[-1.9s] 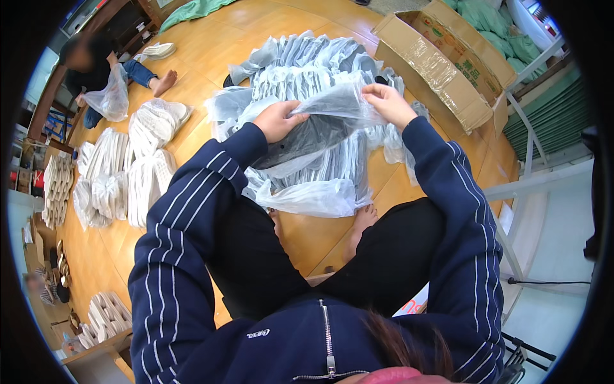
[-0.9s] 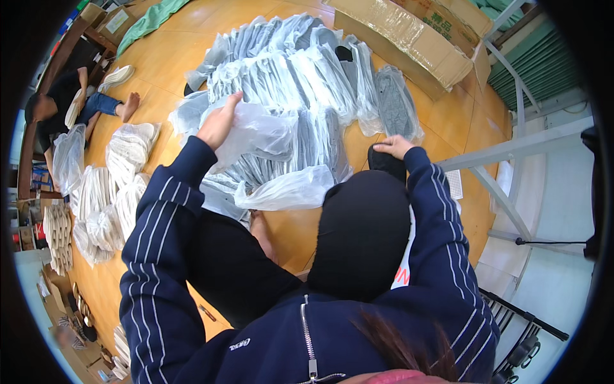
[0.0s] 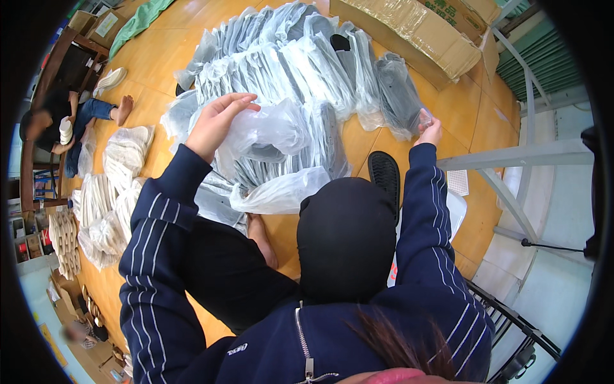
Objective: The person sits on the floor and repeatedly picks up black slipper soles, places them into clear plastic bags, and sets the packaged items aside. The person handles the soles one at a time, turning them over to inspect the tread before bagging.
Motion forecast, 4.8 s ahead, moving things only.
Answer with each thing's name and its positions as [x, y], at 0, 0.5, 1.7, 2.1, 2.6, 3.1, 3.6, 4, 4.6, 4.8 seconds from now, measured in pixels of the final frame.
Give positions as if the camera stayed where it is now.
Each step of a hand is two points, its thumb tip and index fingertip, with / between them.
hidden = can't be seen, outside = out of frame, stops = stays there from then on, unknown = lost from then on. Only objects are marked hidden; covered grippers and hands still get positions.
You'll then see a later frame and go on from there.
black slipper sole: [399, 92] [395, 105] [349, 123] [250, 180] [185, 106] [148, 136] [180, 123] [243, 101] [383, 180] [383, 181]
bunch of clear plastic bags: [264, 132] [251, 140] [211, 105] [252, 129] [227, 144] [283, 150] [304, 147] [265, 139] [223, 96] [229, 89]
clear plastic bag: [401, 96] [396, 107] [219, 100] hidden hidden hidden hidden hidden hidden hidden
left hand: [245, 99]/[256, 100] [237, 106]/[248, 108] [127, 97]/[152, 90] [274, 134]/[276, 120] [199, 69]/[211, 64] [142, 76]/[220, 48] [171, 66]/[230, 56] [219, 77]/[236, 87] [133, 92]/[153, 107] [147, 85]/[161, 101]
right hand: [434, 118]/[429, 114] [411, 155]/[409, 152] [397, 86]/[393, 85] [315, 56]/[310, 59] [264, 132]/[260, 107] [251, 138]/[240, 105] [254, 114]/[248, 83] [297, 85]/[277, 62] [374, 196]/[379, 181] [337, 171]/[349, 154]

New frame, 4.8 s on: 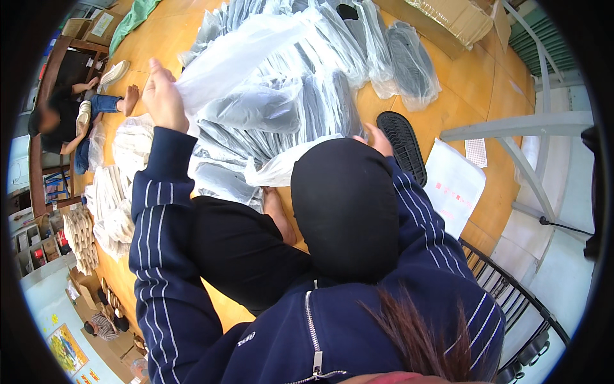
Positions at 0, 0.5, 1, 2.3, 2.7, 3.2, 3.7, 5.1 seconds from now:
black slipper sole: [347, 106] [354, 102] [374, 65] [364, 52] [284, 67] [248, 37] [216, 39] [287, 38]
bunch of clear plastic bags: [240, 58] [260, 98] [253, 125] [256, 94] [251, 166] [261, 147] [267, 116] [283, 118]
clear plastic bag: [347, 106] [354, 102] [375, 65] [284, 61] hidden hidden hidden hidden
left hand: [154, 61]/[169, 75] [195, 54]/[202, 56] [220, 59]/[232, 58] [189, 55]/[195, 65] [246, 50]/[272, 56] [229, 33]/[241, 23] [172, 40]/[236, 18] [241, 31]/[281, 30]
right hand: [357, 140]/[369, 124] [364, 122]/[369, 111] [401, 87]/[395, 78] [359, 61]/[354, 62] [331, 42]/[302, 16] [302, 77]/[298, 53] [282, 125]/[275, 62] [294, 103]/[331, 24]

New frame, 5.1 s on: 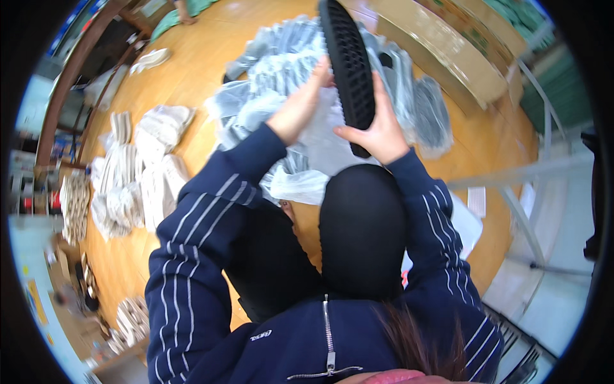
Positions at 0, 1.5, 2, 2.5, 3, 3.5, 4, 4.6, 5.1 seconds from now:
black slipper sole: [348, 75] [417, 172] stops
black slipper sole: hidden [409, 93] [311, 85] [308, 78] [370, 110] [398, 119] [356, 124] [284, 61] [281, 65]
bunch of clear plastic bags: [331, 139] [318, 141] [311, 145] [307, 129] [266, 99] [278, 139] [291, 150] [300, 119] [326, 140]
clear plastic bag: hidden [409, 93] [312, 82] [308, 76] [275, 88] hidden hidden hidden hidden
left hand: [319, 59]/[341, 67] [305, 73]/[307, 74] [283, 50]/[292, 48] [232, 46]/[264, 40] [197, 48]/[224, 54] [253, 83]/[247, 78] [341, 101]/[347, 107] [252, 44]/[268, 45] [221, 46]/[283, 34]
right hand: [337, 130]/[379, 71] [439, 102]/[423, 93] [370, 86]/[357, 86] [380, 92]/[359, 93] [422, 96]/[411, 95] [469, 75]/[459, 63] [406, 50]/[394, 50] [327, 112]/[318, 95] [331, 105]/[325, 80]

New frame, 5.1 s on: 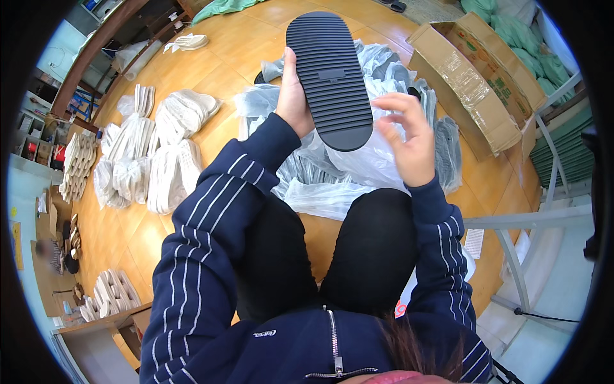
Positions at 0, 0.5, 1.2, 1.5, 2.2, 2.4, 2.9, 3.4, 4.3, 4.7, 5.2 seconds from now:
black slipper sole: [330, 80] [357, 86] [451, 149] [446, 211] [442, 202] [442, 202] [442, 202] hidden hidden hidden hidden
black slipper sole: [448, 152] [448, 152] [448, 152] [448, 152] [450, 144] [462, 149] [398, 155] [376, 177] [383, 140] [401, 115] [403, 103]
bunch of clear plastic bags: [360, 158] [364, 166] [334, 151] [334, 153] [344, 153] [351, 159] [327, 170] [326, 192] [337, 182] [334, 146] [352, 146]
clear plastic bag: [448, 156] [448, 156] [448, 156] [448, 156] [451, 147] [465, 147] [401, 146] [374, 172] [383, 139] [401, 115] [403, 103]
left hand: [285, 46]/[343, 52] [322, 51]/[353, 61] [308, 80]/[322, 87] [312, 82]/[324, 87] [324, 86]/[333, 89] [348, 97]/[353, 95] [368, 149]/[369, 125] [369, 176]/[375, 149] [363, 127]/[356, 119] [317, 71]/[314, 77] [343, 65]/[347, 81]
right hand: [377, 129]/[375, 105] [400, 103]/[376, 96] [447, 170]/[440, 152] [411, 241]/[419, 232] [462, 162]/[462, 158] [474, 137]/[474, 131] [417, 112]/[425, 108] [396, 131]/[412, 120] [412, 127]/[411, 127] [477, 127]/[463, 115] [466, 133]/[452, 119]

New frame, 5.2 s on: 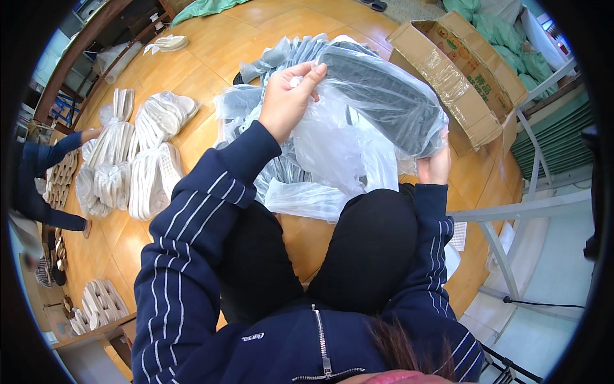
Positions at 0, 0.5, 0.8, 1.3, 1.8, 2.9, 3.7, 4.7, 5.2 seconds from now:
black slipper sole: [382, 99] [392, 131] [370, 146] [328, 82] [304, 68] [337, 78] [413, 217] [408, 210] [404, 204]
bunch of clear plastic bags: [331, 144] [284, 87] [269, 60] [321, 154] [321, 150] [315, 142] [317, 157] [333, 130] [318, 146]
clear plastic bag: [382, 99] [290, 82] hidden hidden hidden hidden hidden hidden hidden
left hand: [322, 63]/[326, 79] [215, 42]/[221, 47] [317, 69]/[311, 56] [319, 71]/[323, 74] [283, 49]/[295, 56] [304, 63]/[320, 87] [305, 84]/[308, 91] [331, 55]/[338, 51] [304, 74]/[316, 72]
right hand: [445, 128]/[431, 115] [450, 127]/[440, 120] [430, 99]/[417, 96] [390, 97]/[372, 98] [338, 139]/[338, 115] [398, 104]/[373, 93] [403, 243]/[411, 231] [325, 112]/[324, 91] [304, 111]/[315, 60]

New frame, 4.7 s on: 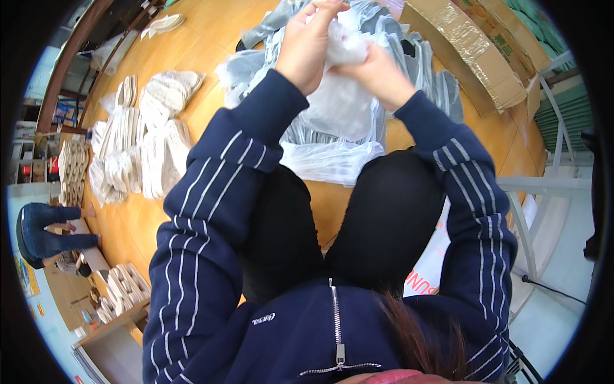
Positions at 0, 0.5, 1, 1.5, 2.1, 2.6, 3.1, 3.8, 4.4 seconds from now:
bunch of clear plastic bags: [341, 86] [326, 105] [401, 68] [369, 59] [327, 29] [367, 56] [403, 62] [430, 125] hidden
clear plastic bag: [329, 161] [329, 161] [329, 161] [347, 164] [370, 93] [366, 95] [405, 67] [441, 129] hidden
left hand: [328, 3]/[339, 1] [303, 29]/[318, 26] [343, 72]/[354, 77] [366, 149]/[360, 143] [352, 71]/[358, 56] [353, 85]/[351, 41] [380, 105]/[416, 63] [383, 118]/[389, 87] [354, 111]/[358, 94]
right hand: [330, 67]/[328, 44] [306, 67]/[313, 12] [402, 33]/[396, 12] [386, 36]/[393, 22] [354, 24]/outside [348, 85]/[343, 72] [360, 114]/[354, 100] [422, 134]/[429, 121] [439, 181]/[439, 187]

